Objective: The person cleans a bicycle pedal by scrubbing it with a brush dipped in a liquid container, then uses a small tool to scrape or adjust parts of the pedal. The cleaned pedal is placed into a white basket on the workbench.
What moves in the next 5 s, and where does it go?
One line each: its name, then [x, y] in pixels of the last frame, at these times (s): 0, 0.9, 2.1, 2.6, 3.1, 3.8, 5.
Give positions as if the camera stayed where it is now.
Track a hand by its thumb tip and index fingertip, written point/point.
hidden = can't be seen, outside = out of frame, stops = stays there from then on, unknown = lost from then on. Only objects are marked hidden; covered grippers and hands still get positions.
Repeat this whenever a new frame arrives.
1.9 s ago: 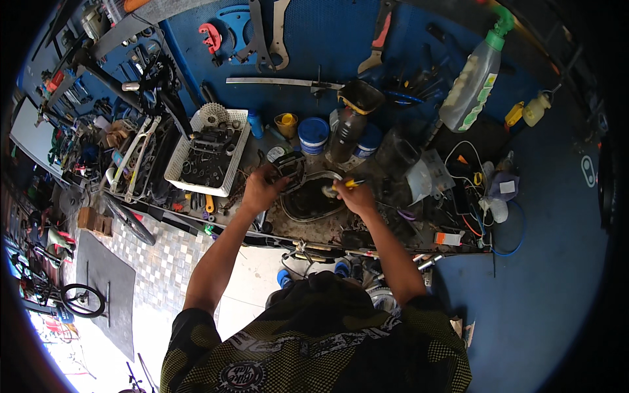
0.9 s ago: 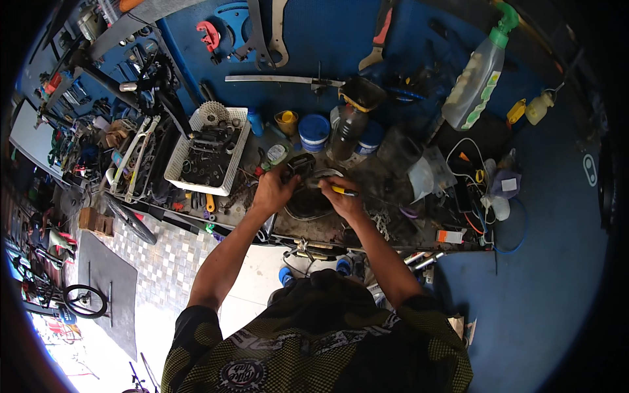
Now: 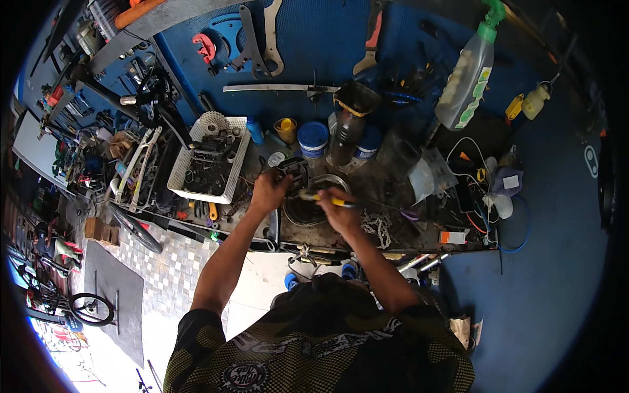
black bicycle pedal with crank arm: [292, 174] [294, 179] [289, 169] [291, 175] [297, 189] [296, 186] [284, 166]
yellow-handled brush: [329, 199] [337, 192] [334, 180] [333, 208] [340, 178] [330, 185] [341, 194]
left hand: [292, 176]/[283, 178] [288, 180]/[285, 187] [284, 176]/[278, 174] [285, 183]/[277, 179] [293, 191]/[283, 184] [296, 192]/[288, 176] [279, 170]/[275, 169]
right hand: [319, 193]/[320, 199] [328, 188]/[329, 196] [325, 174]/[321, 180] [323, 204]/[329, 199] [320, 166]/[328, 178] [316, 176]/[325, 184] [327, 191]/[333, 189]

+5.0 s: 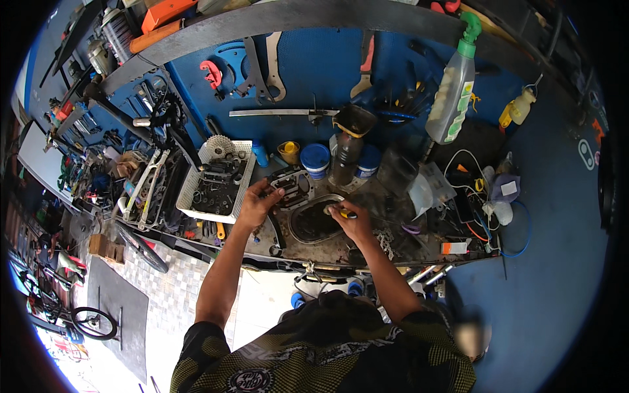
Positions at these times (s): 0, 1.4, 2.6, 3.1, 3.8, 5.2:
black bicycle pedal with crank arm: [289, 187] [279, 172] [280, 182] [275, 188] [280, 172] [137, 253]
yellow-handled brush: [343, 212] [335, 203] [325, 203] [331, 220] [346, 225] [337, 222]
left hand: [284, 190]/[280, 189] [275, 174]/[270, 171] [290, 179]/[280, 175] [285, 182]/[274, 180] [288, 178]/[278, 172] [135, 265]/[132, 254]
right hand: [330, 209]/[336, 207] [328, 199]/[329, 204] [327, 195]/[322, 201] [329, 206]/[325, 214] [345, 216]/[346, 223] [359, 253]/[361, 251]

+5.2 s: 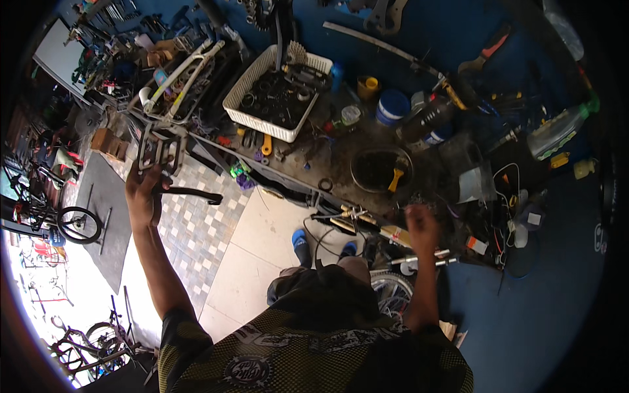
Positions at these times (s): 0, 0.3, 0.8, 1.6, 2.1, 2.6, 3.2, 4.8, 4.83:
black bicycle pedal with crank arm: [161, 153] [157, 226] [174, 294] [184, 317] [184, 324] [187, 320] [177, 322] [174, 328] [173, 327]
metal air blow gun with black hose: [352, 214] [352, 214] [356, 213] [182, 339] [174, 340] [169, 335] [168, 341] [171, 351] [171, 349]
left hand: [155, 169]/[153, 153] [151, 234]/[156, 228] [179, 303]/[175, 298] [182, 320]/[184, 319] [182, 327]/[185, 326] [188, 324]/[184, 320] [187, 329]/[182, 322] [178, 325]/[181, 324] [177, 325]/[180, 323]
right hand: [407, 216]/[408, 214] [341, 241]/[348, 237] [343, 203]/[339, 199] [193, 333]/[198, 325] [184, 335]/[187, 328] [181, 331]/[185, 325] [179, 332]/[185, 326] [181, 345]/[188, 341] [181, 341]/[188, 336]

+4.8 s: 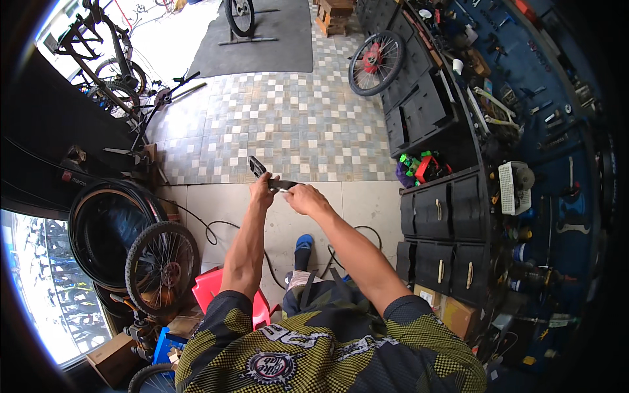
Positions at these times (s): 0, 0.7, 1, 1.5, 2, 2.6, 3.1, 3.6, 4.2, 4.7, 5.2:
black bicycle pedal with crank arm: [258, 168] [253, 177] [246, 183] [249, 178] [263, 130] [247, 144] [259, 142] [261, 152] [264, 155] [227, 160] [209, 167]
metal air blow gun with black hose: [283, 191] [315, 188] [312, 195] [309, 191] [281, 160] [305, 166] [320, 177] [312, 185] [304, 187] [307, 189] [295, 189]
left hand: [270, 172]/[268, 173] [262, 179]/[256, 185] [258, 182]/[248, 191] [261, 182]/[246, 180] [262, 146]/[254, 129] [260, 132]/[270, 139] [270, 132]/[273, 136] [268, 143]/[269, 142] [268, 143]/[270, 144] [238, 150]/[243, 153] [221, 152]/[231, 156]
right hand: [285, 195]/[291, 199] [314, 191]/[321, 194] [313, 195]/[321, 195] [304, 198]/[312, 198] [285, 159]/[293, 165] [305, 169]/[310, 171] [323, 178]/[329, 182] [310, 189]/[317, 190] [304, 190]/[311, 192] [305, 193]/[310, 193] [293, 194]/[299, 194]

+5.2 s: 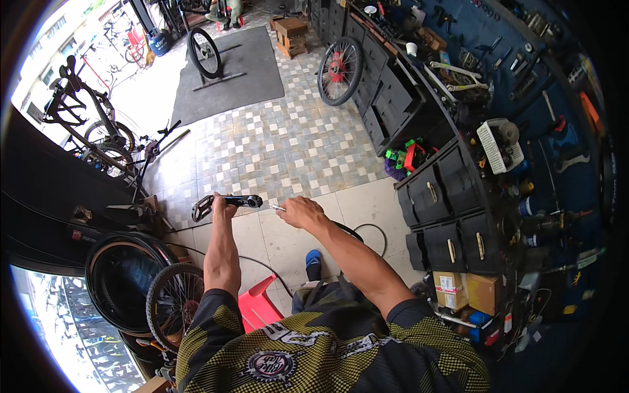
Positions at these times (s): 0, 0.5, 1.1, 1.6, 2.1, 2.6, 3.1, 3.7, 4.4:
black bicycle pedal with crank arm: [204, 207] [207, 209] [209, 209] [208, 199] [215, 198] [228, 177] [230, 175] stops
metal air blow gun with black hose: [279, 208] [271, 208] [273, 208] [278, 209] [284, 212] [289, 214] [286, 219] [283, 222] [295, 214]
left hand: [212, 192]/[222, 193] [216, 192]/[227, 193] [215, 192]/[224, 193] [214, 180]/[226, 183] [224, 182]/[232, 189] [236, 189]/[229, 196] [241, 189]/[230, 188] [244, 188]/[230, 184] [248, 185]/[231, 182]
right hand: [278, 213]/[285, 213] [272, 212]/[280, 214] [274, 214]/[282, 214] [278, 216]/[287, 214] [283, 218]/[291, 218] [287, 221]/[294, 220] [288, 224]/[295, 223] [284, 225]/[291, 224] [294, 219]/[302, 216]

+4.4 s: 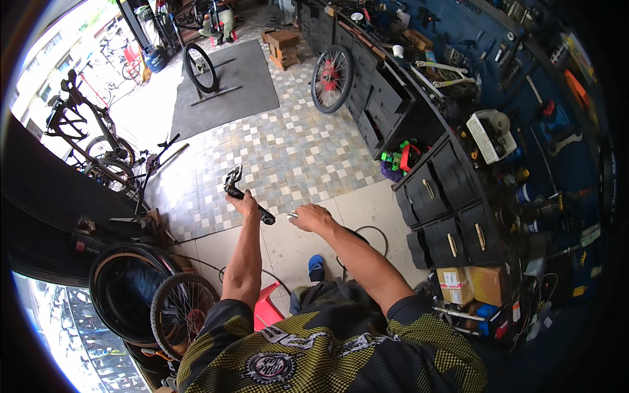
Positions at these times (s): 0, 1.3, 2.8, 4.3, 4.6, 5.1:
black bicycle pedal with crank arm: [234, 181] [409, 176] hidden [473, 92] [474, 97] hidden
metal air blow gun with black hose: [293, 215] [454, 287] [479, 223] stops
left hand: [247, 191]/[231, 189] [406, 189]/[400, 185] [353, 166]/[348, 162] [474, 101]/[469, 93] [473, 107]/[473, 101] [462, 117]/[458, 118]
right hand: [292, 219]/[300, 217] [441, 291]/[451, 283] [399, 66]/[389, 48] [461, 249]/[462, 250] [455, 253]/[457, 257] [419, 274]/[415, 280]

